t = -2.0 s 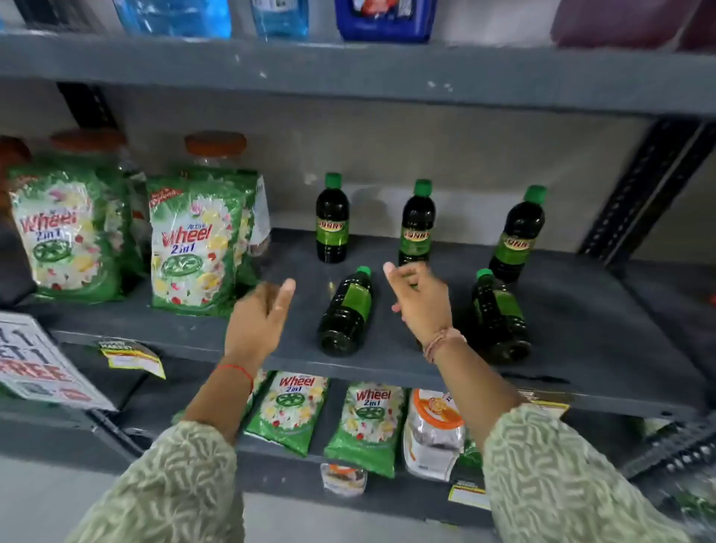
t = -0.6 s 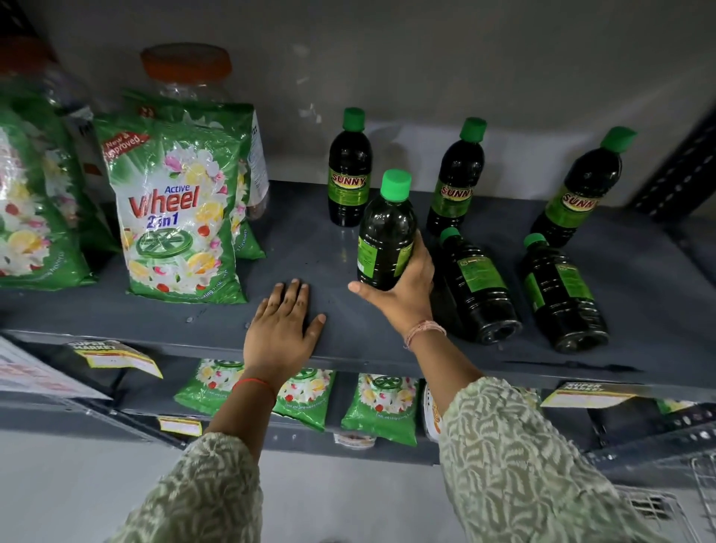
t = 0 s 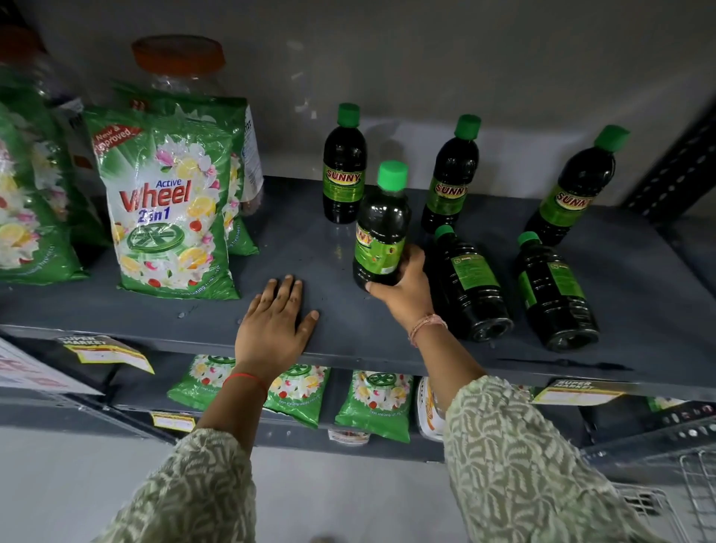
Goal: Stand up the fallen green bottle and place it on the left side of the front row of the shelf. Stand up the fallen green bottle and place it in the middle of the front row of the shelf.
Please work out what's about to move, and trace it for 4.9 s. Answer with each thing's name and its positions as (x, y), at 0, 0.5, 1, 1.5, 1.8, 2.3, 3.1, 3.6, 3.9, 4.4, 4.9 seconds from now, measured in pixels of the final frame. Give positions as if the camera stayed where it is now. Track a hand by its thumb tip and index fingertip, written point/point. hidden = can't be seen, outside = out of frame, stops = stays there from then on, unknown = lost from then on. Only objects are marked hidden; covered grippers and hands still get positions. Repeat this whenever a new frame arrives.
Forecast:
dark Sunny bottle with green cap: (383, 230) (381, 232) (383, 245) (383, 285) stops
dark Sunny bottle with green cap: (469, 282) (469, 282) (469, 282) (469, 282) (464, 281) (465, 246) (460, 239) (456, 243) (452, 240) (456, 240) (469, 284)
left hand: (316, 312)/(298, 276) (316, 312)/(297, 275) (315, 308)/(297, 277) (313, 308)/(296, 276) (319, 309)/(306, 277) (322, 312)/(308, 278) (321, 307)/(307, 278) (320, 308)/(307, 277) (322, 311)/(308, 278) (320, 308)/(308, 277) (324, 309)/(317, 279)
right hand: (366, 284)/(397, 246) (371, 286)/(388, 253) (366, 298)/(389, 267) (360, 348)/(401, 302) (445, 279)/(501, 262) (428, 272)/(473, 253) (434, 293)/(476, 256) (442, 296)/(470, 265) (430, 294)/(465, 268) (425, 297)/(463, 266) (444, 339)/(467, 308)

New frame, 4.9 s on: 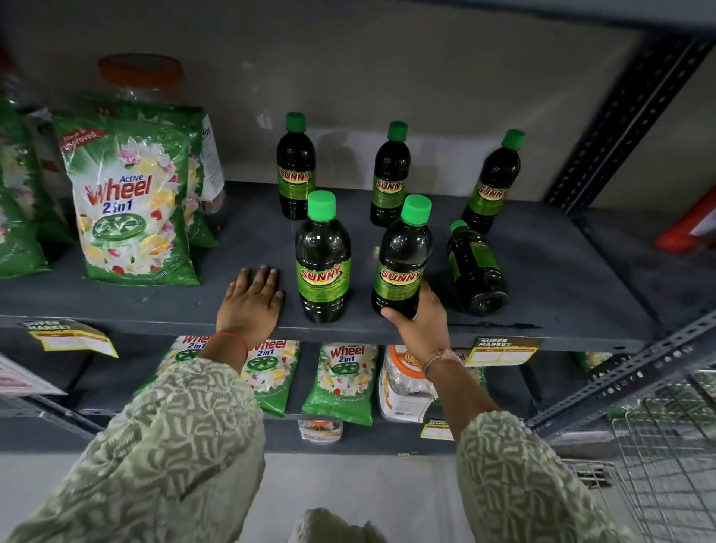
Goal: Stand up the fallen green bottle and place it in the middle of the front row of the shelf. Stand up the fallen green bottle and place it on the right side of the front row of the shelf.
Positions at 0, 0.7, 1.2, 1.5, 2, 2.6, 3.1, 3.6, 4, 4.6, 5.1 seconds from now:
dark Sunny bottle with green cap: (475, 266) (473, 267) (470, 235) (467, 234) (468, 234) (468, 231) (464, 233) (466, 243) (477, 269) stops
left hand: (278, 290)/(273, 265) (283, 293)/(272, 269) (281, 294)/(272, 269) (281, 293)/(272, 268) (281, 294)/(271, 268) (282, 293)/(271, 267) (282, 293)/(272, 268) (281, 293)/(272, 268) (282, 293)/(271, 269) (277, 304)/(261, 294) (414, 315)/(382, 281)
right hand: (383, 310)/(403, 282) (444, 264)/(478, 267) (434, 267)/(485, 250) (432, 274)/(481, 248) (434, 275)/(479, 249) (428, 270)/(479, 244) (429, 280)/(470, 257) (437, 289)/(466, 272) (442, 317)/(472, 300) (438, 321)/(492, 284) (456, 322)/(482, 297)

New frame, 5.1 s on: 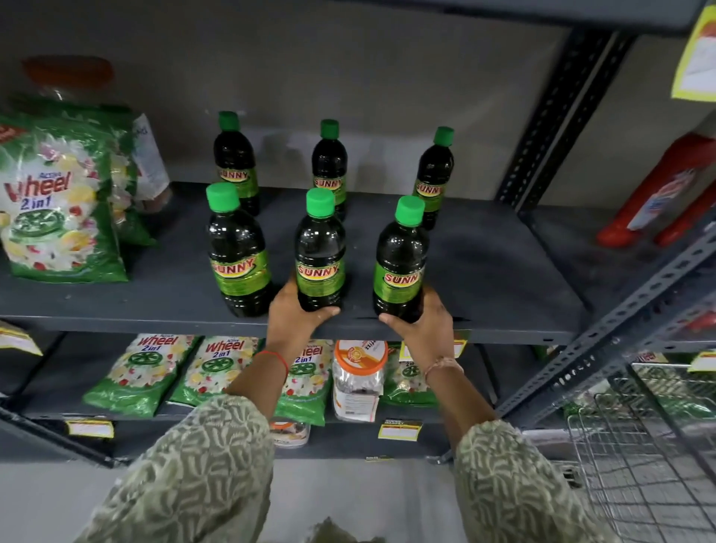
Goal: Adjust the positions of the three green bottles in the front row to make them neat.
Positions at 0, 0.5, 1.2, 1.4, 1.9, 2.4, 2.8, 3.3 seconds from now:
dark Sunny bottle with green cap: (237, 255) (237, 255) (237, 255) (237, 255) (234, 254) (191, 250) stops
dark Sunny bottle with green cap: (320, 254) (335, 253) (337, 255) (338, 254) (340, 254) (330, 254) stops
dark Sunny bottle with green cap: (401, 261) (472, 265) stops
left hand: (338, 308)/(310, 275) (357, 305)/(329, 279) (356, 305)/(333, 278) (336, 309)/(305, 293) (264, 302)/(221, 280) (225, 299)/(180, 273) (225, 300)/(180, 272) (222, 304)/(185, 278)
right hand: (381, 315)/(410, 290) (445, 316)/(471, 294) (440, 317)/(472, 293) (422, 323)/(471, 301) (321, 308)/(356, 271) (311, 307)/(345, 274) (311, 306)/(347, 273) (309, 314)/(348, 273)

